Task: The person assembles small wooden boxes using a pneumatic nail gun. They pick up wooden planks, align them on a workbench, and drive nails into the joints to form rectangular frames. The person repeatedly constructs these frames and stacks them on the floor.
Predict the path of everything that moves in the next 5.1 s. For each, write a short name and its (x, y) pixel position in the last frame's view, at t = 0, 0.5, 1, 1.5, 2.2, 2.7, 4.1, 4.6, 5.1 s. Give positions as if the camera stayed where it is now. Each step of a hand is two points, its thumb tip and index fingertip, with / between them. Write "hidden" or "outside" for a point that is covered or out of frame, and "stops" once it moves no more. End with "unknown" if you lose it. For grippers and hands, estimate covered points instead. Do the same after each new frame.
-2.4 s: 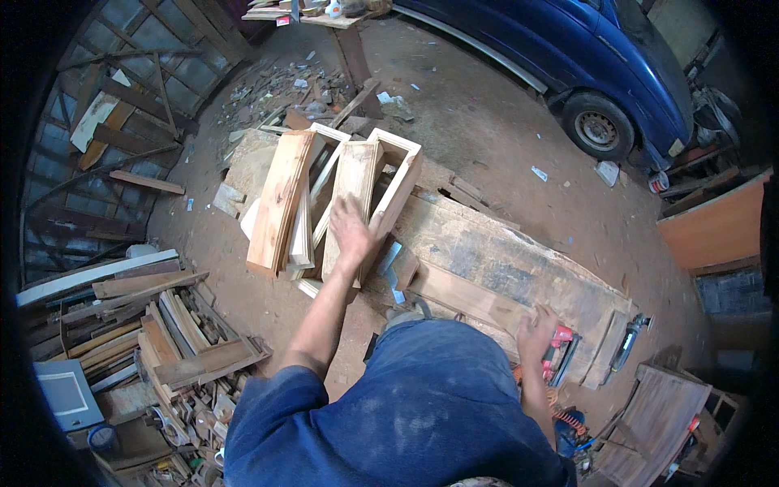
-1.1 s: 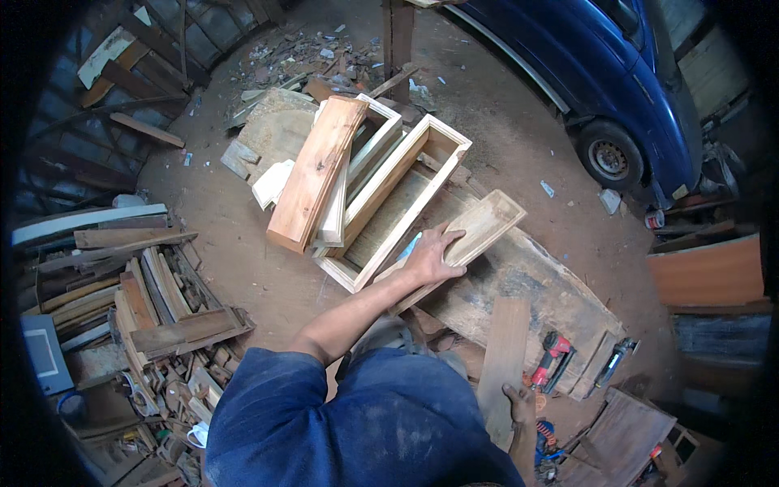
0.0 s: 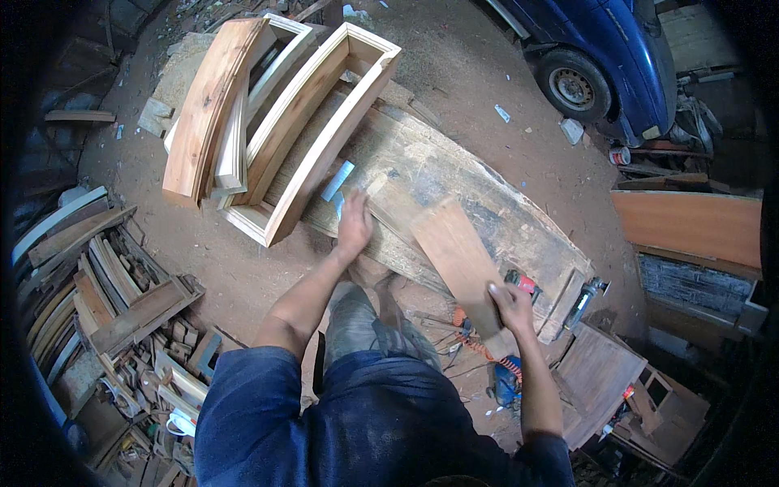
pale wooden drawer frame with bevelled front: (408, 237) (406, 253) (411, 243) (416, 250) (429, 258) (419, 246) (400, 247) stops
thin flat wooden plank: (463, 268) (421, 235) (429, 221) (432, 234) (450, 235) (449, 219) (415, 199) (435, 228) (424, 223)
left hand: (370, 210)/(368, 195) (345, 179)/(365, 188) (376, 169)/(379, 180) (391, 162)/(380, 189) (407, 161)/(408, 173) (410, 158)/(420, 166) (325, 258)/(323, 262) (290, 298)/(295, 308) (320, 251)/(317, 250)
right hand: (493, 290)/(496, 291) (447, 234)/(455, 238) (497, 241)/(503, 239) (502, 267)/(482, 263) (518, 265)/(503, 263) (453, 240)/(481, 208) (420, 240)/(439, 190) (417, 237)/(441, 192) (462, 236)/(487, 221)

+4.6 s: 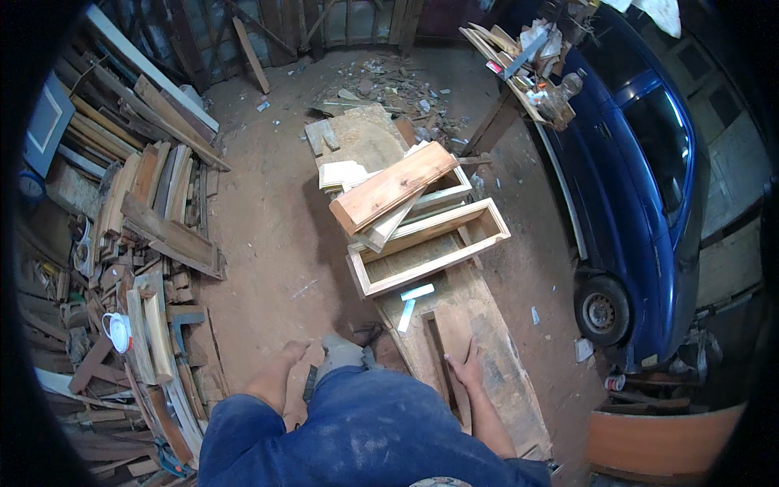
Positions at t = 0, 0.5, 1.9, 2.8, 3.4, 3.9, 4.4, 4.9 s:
pale wooden drawer frame with bevelled front: (438, 365) (438, 365) (438, 376) (453, 373) (466, 381) (462, 360) (465, 362) (469, 365)
thin flat wooden plank: (460, 359) (453, 353) (446, 359) (457, 356) (488, 381) (483, 371) stops
left hand: (310, 343)/(304, 353) (378, 325)/(371, 325) (469, 394)/(463, 391) (480, 387)/(472, 384) (489, 401)/(492, 397) (483, 403)/(487, 402) stops
right hand: (446, 358)/(477, 338) (474, 374)/(494, 373) (430, 386)/(430, 388) (444, 386)/(445, 394) (440, 399)/(448, 404) (430, 408)/(450, 405) (450, 408)/(471, 395) (455, 407)/(474, 396)

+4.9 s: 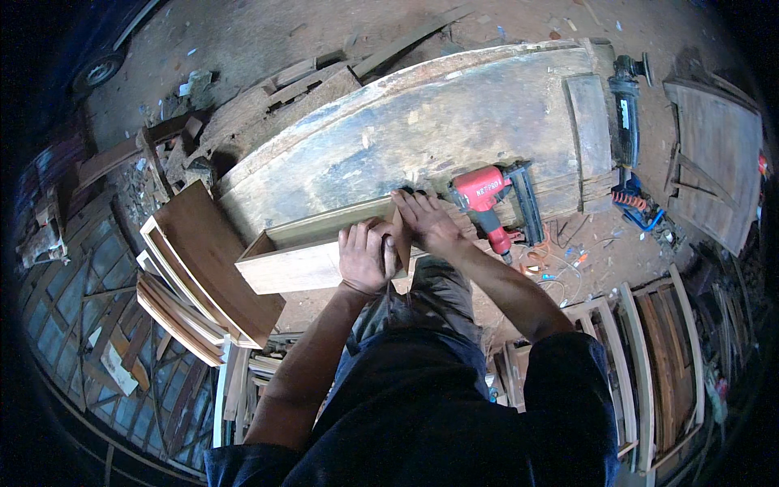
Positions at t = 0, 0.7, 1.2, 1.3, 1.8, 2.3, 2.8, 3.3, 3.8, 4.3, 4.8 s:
pale wooden drawer frame with bevelled front: (323, 240) (329, 238) (330, 239) (332, 238) (330, 241) (333, 241) (336, 242) (336, 242) (338, 242) (343, 245) (346, 258)
red pneumatic nail gun: (494, 205) (503, 212) (455, 222) (451, 218) (447, 216) (447, 222) (445, 223) (447, 231) (450, 238) (451, 240) (479, 242)
left hand: (388, 240)/(386, 227) (385, 239)/(383, 225) (384, 239)/(379, 225) (384, 238)/(379, 225) (384, 238)/(375, 224) (383, 235)/(374, 223) (380, 233)/(378, 222) (378, 233)/(377, 221) (381, 233)/(377, 221) (381, 232)/(379, 219) (394, 228)/(379, 207)
right hand: (411, 226)/(398, 194) (497, 235)/(506, 211) (461, 230)/(450, 227) (458, 227)/(445, 224) (453, 225)/(441, 219) (453, 234)/(440, 224) (452, 234)/(440, 227) (453, 242)/(455, 247) (455, 252)/(452, 254) (455, 255)/(449, 255) (475, 256)/(473, 253)

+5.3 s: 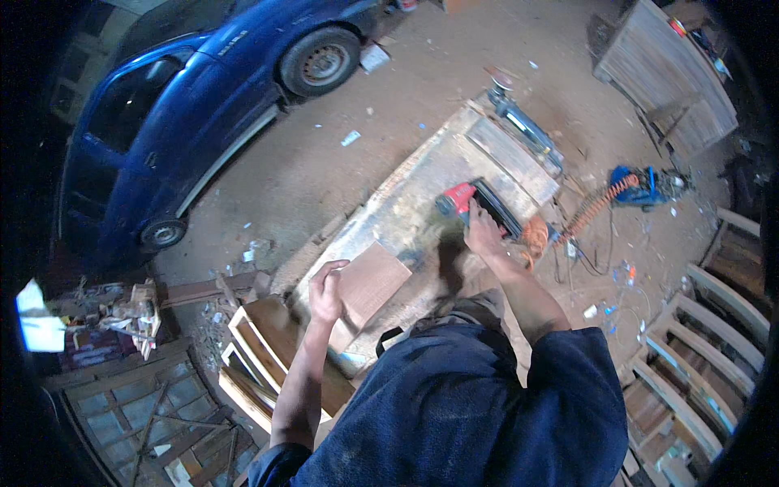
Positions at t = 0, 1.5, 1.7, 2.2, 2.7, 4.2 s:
pale wooden drawer frame with bevelled front: (363, 304) (391, 294) (408, 310) (398, 315) stops
thin flat wooden plank: (368, 285) (404, 308) (398, 300) (384, 306) stops
left hand: (337, 274)/(343, 264) (336, 340)/(347, 320) (348, 342)/(364, 334) (256, 398)/(247, 405) (282, 373)/(279, 367) outside
right hand: (465, 226)/(474, 202) (453, 245)/(447, 251) (447, 233)/(444, 244) (420, 287)/(429, 270) outside (516, 462)/(509, 460)

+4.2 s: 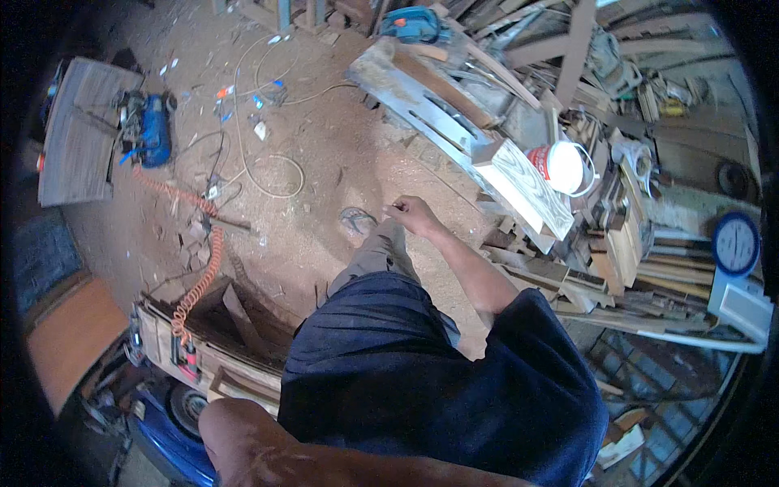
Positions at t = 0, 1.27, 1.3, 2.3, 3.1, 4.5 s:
stack of bevelled boards with reddish top board: (394, 473) (394, 473) (394, 473) (389, 451) (411, 467) (391, 461)
left hand: outside/(403, 428) (318, 407)/(308, 403) (318, 408)/(309, 404) (397, 463)/(395, 446) (412, 469)/(412, 457) (382, 468)/(391, 469)
right hand: (385, 210)/(395, 213) (306, 264)/(313, 260) (303, 267)/(311, 263) (357, 463)/(346, 457) (414, 478)/(399, 469) (278, 415)/(267, 413)

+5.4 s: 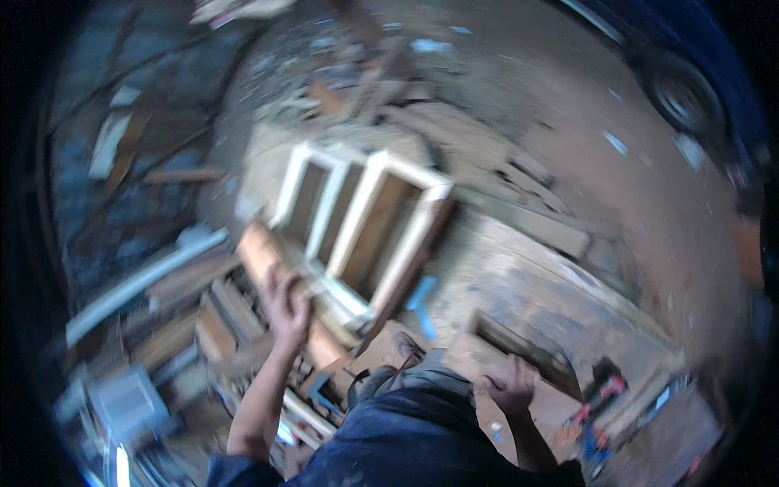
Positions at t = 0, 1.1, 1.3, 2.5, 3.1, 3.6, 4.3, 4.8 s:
stack of bevelled boards with reddish top board: (292, 298) (223, 378) stops
blue-grey cabinet door: (129, 408) (129, 408) (129, 408) (142, 427) (110, 365) (111, 357) (123, 354) (138, 384)
left hand: (302, 299)/(294, 279) (283, 400)/(287, 396) (291, 391)/(297, 388) (323, 419)/(324, 414) (308, 392)/(310, 385) (274, 405)/(279, 400) (298, 395)/(306, 392) (293, 381)/(298, 374)
right hand: (484, 382)/(512, 358) (328, 334)/(331, 336) (288, 306)/(289, 308) (146, 433)/(137, 424) (100, 365)/(100, 362) (100, 355)/(97, 345) (106, 352)/(102, 351) unknown

